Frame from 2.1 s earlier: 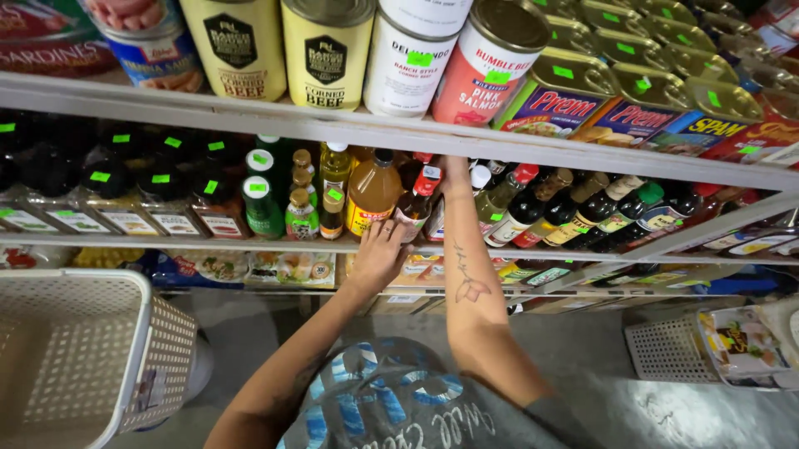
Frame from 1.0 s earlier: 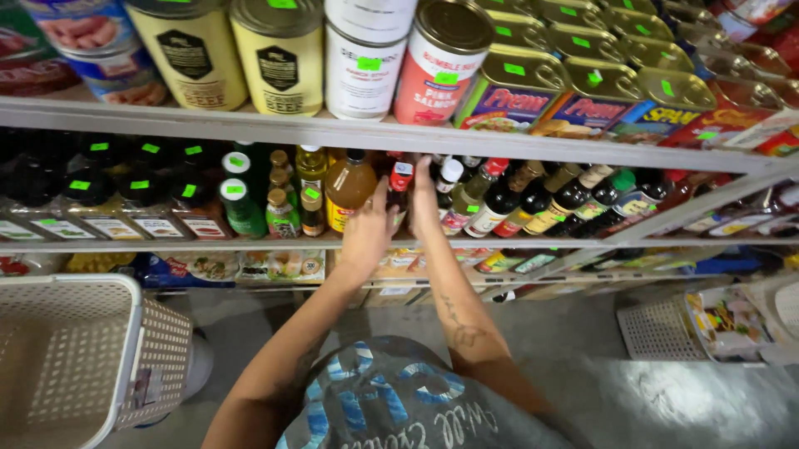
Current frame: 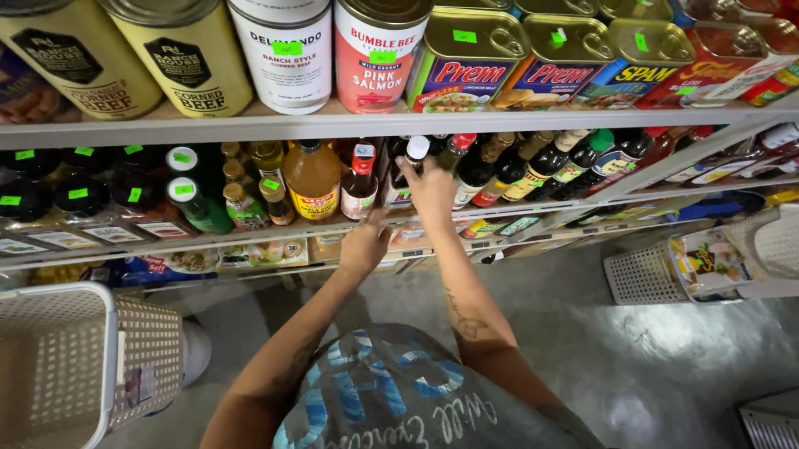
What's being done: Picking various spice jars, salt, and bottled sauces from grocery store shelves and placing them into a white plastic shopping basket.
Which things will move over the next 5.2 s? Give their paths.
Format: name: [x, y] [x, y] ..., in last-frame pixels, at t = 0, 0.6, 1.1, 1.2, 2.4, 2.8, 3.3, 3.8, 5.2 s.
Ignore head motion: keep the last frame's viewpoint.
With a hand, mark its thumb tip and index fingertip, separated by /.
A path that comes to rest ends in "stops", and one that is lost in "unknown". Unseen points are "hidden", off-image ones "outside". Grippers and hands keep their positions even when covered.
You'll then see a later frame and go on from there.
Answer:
right hand: [398, 160]/[422, 174] [389, 165]/[410, 175] [407, 170]/[417, 160] [414, 156]/[421, 139] [420, 130]/[407, 126] [414, 128]/[400, 122] [429, 129]/[419, 119] [422, 105]/[406, 104] [418, 143]/[412, 132]

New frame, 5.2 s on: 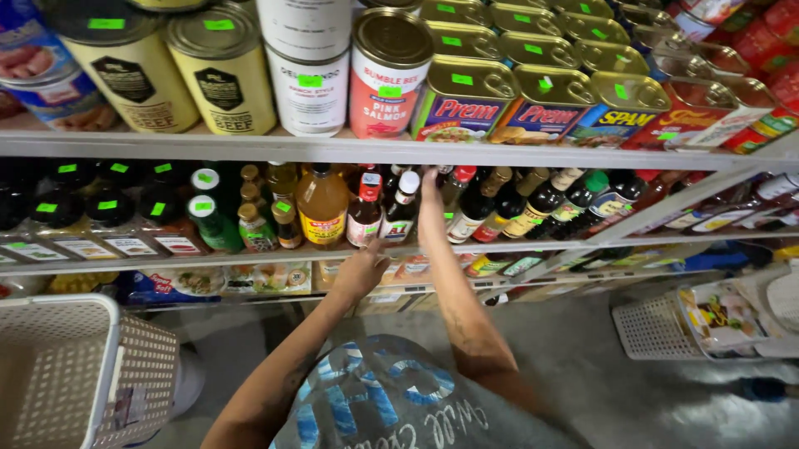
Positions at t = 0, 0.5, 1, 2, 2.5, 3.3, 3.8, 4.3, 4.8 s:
clear vinegar bottle with red cap: [451, 195] [433, 211] [424, 211] [414, 217] [412, 212] [414, 212] [414, 214] [418, 208] [426, 204]
left hand: [388, 262]/[381, 244] [386, 264]/[383, 249] [382, 249]/[381, 245] [379, 251]/[378, 247] [399, 253]/[397, 243] [401, 251]/[402, 242] [405, 250]/[406, 241] [405, 247]/[404, 243] [427, 236]/[421, 229]
right hand: [418, 174]/[414, 165] [437, 213]/[454, 195] [422, 197]/[442, 196] [418, 210]/[431, 198] [444, 172]/[433, 162] [446, 165]/[431, 163] [445, 164]/[430, 158] [438, 148]/[429, 145] [441, 141]/[433, 136]

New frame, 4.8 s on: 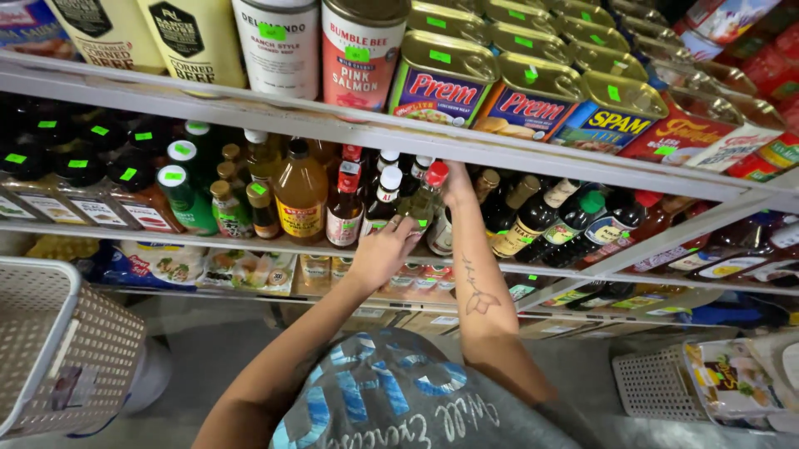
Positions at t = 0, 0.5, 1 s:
clear vinegar bottle with red cap: [419, 205] [416, 211] [407, 217]
left hand: [416, 237]/[411, 229] [416, 240]/[405, 236] [400, 253]/[392, 253]
right hand: [444, 145]/[437, 140] [464, 168]/[447, 158] [460, 210]/[479, 206]

